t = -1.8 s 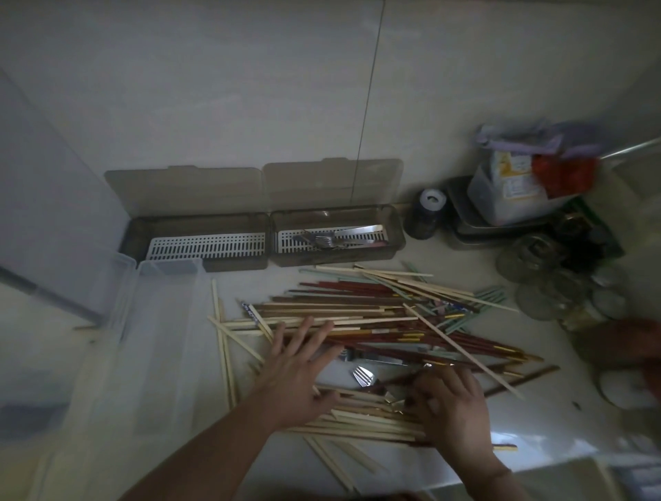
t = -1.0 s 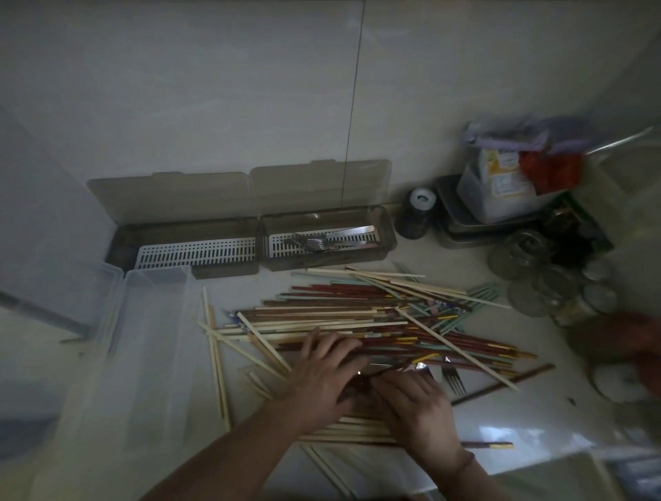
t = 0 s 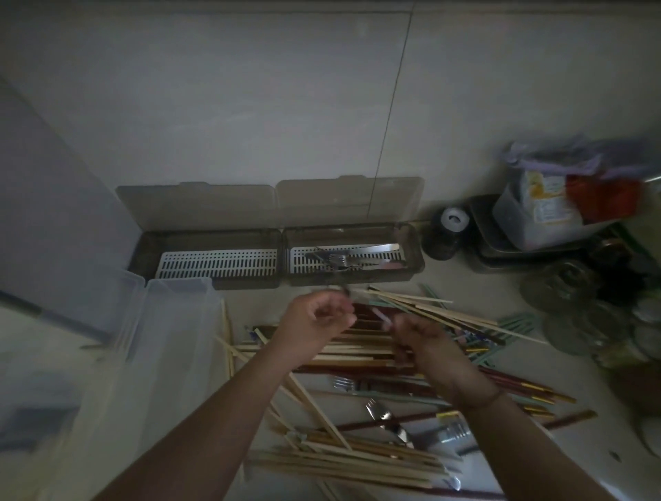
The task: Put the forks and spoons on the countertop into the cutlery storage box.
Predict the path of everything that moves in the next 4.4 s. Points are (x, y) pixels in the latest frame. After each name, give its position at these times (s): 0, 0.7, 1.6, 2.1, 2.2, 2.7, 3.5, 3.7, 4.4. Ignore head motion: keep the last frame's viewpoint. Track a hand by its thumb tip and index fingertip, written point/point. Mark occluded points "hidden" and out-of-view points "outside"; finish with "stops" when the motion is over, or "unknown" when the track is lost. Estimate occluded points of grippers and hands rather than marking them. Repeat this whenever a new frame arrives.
small fork with pink handle: (368, 308) (346, 260) (352, 267) (352, 267) (352, 267) (352, 267) hidden hidden hidden
steel fork: (372, 387) (372, 387) (372, 387) (372, 387) (372, 387) (372, 387) (378, 386) (373, 386) (341, 325)
left hand: (353, 318)/(355, 306) (319, 298)/(315, 265) (316, 301)/(314, 267) (314, 303)/(314, 267) (314, 302)/(314, 268) (318, 309)/(316, 267) (345, 376)/(329, 378) (340, 370)/(332, 373) (295, 316)/(297, 315)
right hand: (393, 318)/(383, 333) (371, 252)/(370, 258) (366, 249)/(364, 247) (361, 251)/(359, 252) (358, 255)/(355, 252) (388, 272)/(379, 264) (402, 426)/(399, 403) (399, 421)/(404, 398) (389, 338)/(384, 348)

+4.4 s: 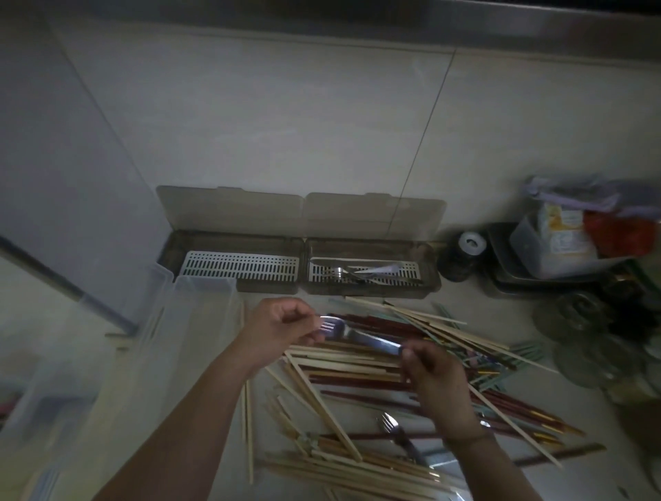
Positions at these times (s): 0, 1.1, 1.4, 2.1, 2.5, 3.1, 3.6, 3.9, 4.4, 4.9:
steel fork: (359, 335) (371, 277) (371, 277) hidden hidden hidden hidden hidden hidden hidden
steel fork: (436, 460) (436, 460) (432, 461) (422, 464) (414, 463) (399, 399) (385, 265) (371, 279) stops
left hand: (317, 321)/(319, 320) (343, 376)/(345, 380) (397, 448)/(395, 430) (387, 490)/(394, 462) (377, 486)/(372, 457) (369, 460)/(371, 432) (368, 464)/(370, 434) (368, 460)/(368, 436) (376, 450)/(382, 434) (366, 440)/(370, 404)
right hand: (405, 351)/(401, 361) (429, 321)/(424, 317) (448, 457)/(442, 452) (440, 472)/(443, 460) (438, 460)/(439, 447) (420, 407)/(423, 406) (419, 271)/(405, 259) (398, 281)/(384, 274) (431, 363)/(426, 364) (421, 471)/(429, 464)

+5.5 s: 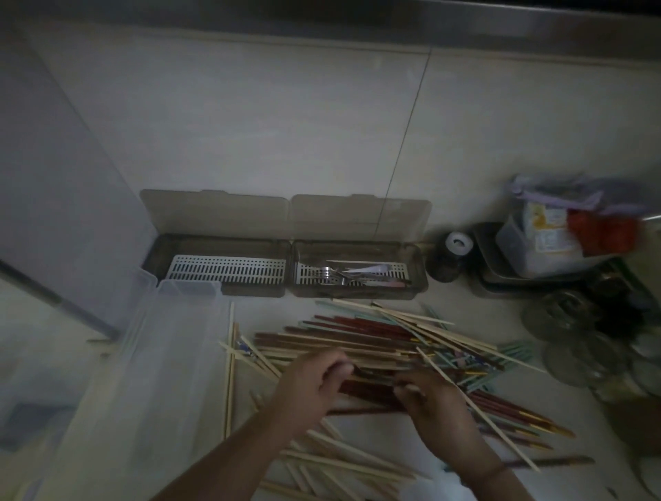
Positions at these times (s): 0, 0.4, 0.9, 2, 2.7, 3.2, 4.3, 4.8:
large steel fork: (376, 376) (375, 265) (362, 276) (362, 276) hidden hidden hidden hidden
small fork with pale handle: (449, 441) (449, 441) (449, 441) (441, 440) (433, 409) (397, 391) (374, 284) (374, 284)
left hand: (350, 361)/(349, 366) (324, 318)/(310, 280) (321, 326)/(310, 282) (400, 449)/(413, 419) (428, 426)/(438, 422) (399, 385)/(414, 391) (362, 357)/(357, 312) (411, 465)/(420, 430)
right hand: (393, 391)/(389, 384) (408, 268)/(407, 266) (394, 280)/(394, 280) (450, 468)/(454, 471) (432, 452)/(430, 428) (433, 396)/(422, 394) (485, 350)/(485, 351) (469, 463)/(472, 461)

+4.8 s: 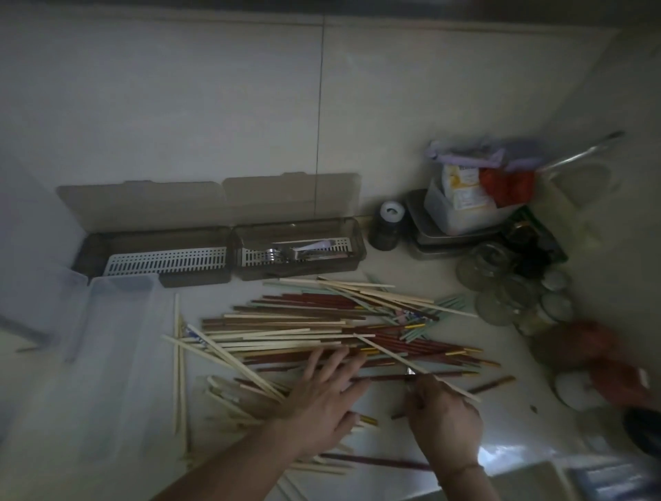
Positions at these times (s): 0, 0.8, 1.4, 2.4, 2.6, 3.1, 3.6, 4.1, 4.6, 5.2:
small fork with pink handle: (411, 373) (371, 359) (339, 348) (324, 256) (314, 258) (314, 258) (314, 258) (314, 258) (314, 258) hidden
red chopstick with gold tip: hidden hidden hidden hidden hidden hidden hidden hidden (413, 349) (332, 279)
pile of mixed chopsticks: (325, 341) (325, 341) (325, 341) (325, 341) (325, 341) (315, 352) (317, 350) (326, 353) (292, 351) (292, 351)
left hand: (358, 414)/(365, 383) (386, 380)/(391, 349) (320, 336)/(342, 337) (235, 349)/(238, 338) (236, 359)/(243, 345) (238, 375)/(248, 357) (269, 368)/(273, 340) (304, 370)/(300, 341) (300, 369)/(292, 345) (282, 356)/(269, 320)
right hand: (409, 403)/(413, 402) (387, 387)/(401, 384) (374, 361)/(382, 378) (339, 252)/(347, 264) (344, 252)/(348, 263) (262, 407)/(257, 378) (312, 369)/(306, 352) (443, 367)/(440, 351) (437, 360)/(430, 348) (371, 305)/(363, 291)

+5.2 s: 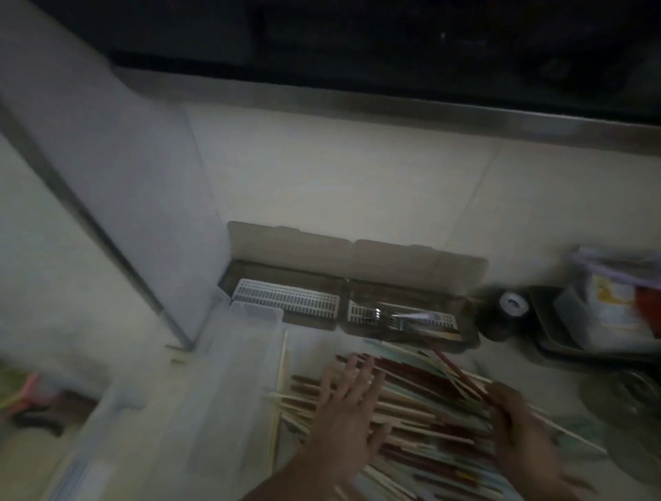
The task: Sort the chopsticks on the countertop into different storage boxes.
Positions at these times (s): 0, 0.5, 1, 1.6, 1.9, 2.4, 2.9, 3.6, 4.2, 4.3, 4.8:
red chopstick with gold tip: (454, 370) (309, 303) (295, 298) (288, 301) (294, 306) (298, 298) stops
red chopstick with gold tip: hidden hidden hidden hidden hidden hidden (545, 492) (518, 452) (339, 302) (325, 303) (321, 310)
left hand: (386, 433)/(373, 387) (285, 378)/(278, 331) (283, 382)/(278, 329) (280, 383)/(276, 328) (283, 383)/(278, 331) (299, 335)/(287, 297) (292, 342)/(285, 306) (290, 344)/(283, 305) (289, 341)/(284, 301) (290, 339)/(285, 299) (295, 337)/(287, 298)
right hand: (488, 409)/(482, 391) (314, 306)/(320, 310) (287, 314)/(287, 296) (301, 331)/(290, 302) (322, 334)/(316, 324) (338, 362)/(337, 333) outside/(532, 496) (529, 498)/(509, 463) (334, 304)/(314, 294) (324, 305)/(304, 296) (364, 310)/(353, 303)

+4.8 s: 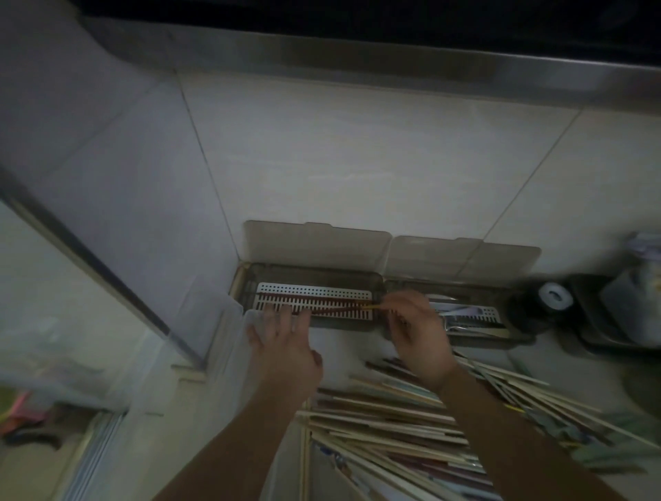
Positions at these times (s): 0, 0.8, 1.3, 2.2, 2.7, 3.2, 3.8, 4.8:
red chopstick with gold tip: (336, 309) (320, 309) stops
red chopstick with gold tip: hidden (577, 486) outside (345, 293) (333, 281) (319, 289) (318, 307) (318, 307)
left hand: (317, 346)/(304, 302) (313, 352)/(301, 309) (311, 355)/(299, 311) (314, 346)/(302, 302) (316, 344)/(302, 300) (316, 345)/(301, 303) (325, 345)/(305, 305) (327, 397)/(303, 348)
right hand: (395, 313)/(382, 306) outside/(594, 495) outside (344, 301)/(350, 291) (337, 284)/(340, 284) (325, 295)/(313, 282) (466, 354)/(458, 346) (528, 456)/(524, 453)

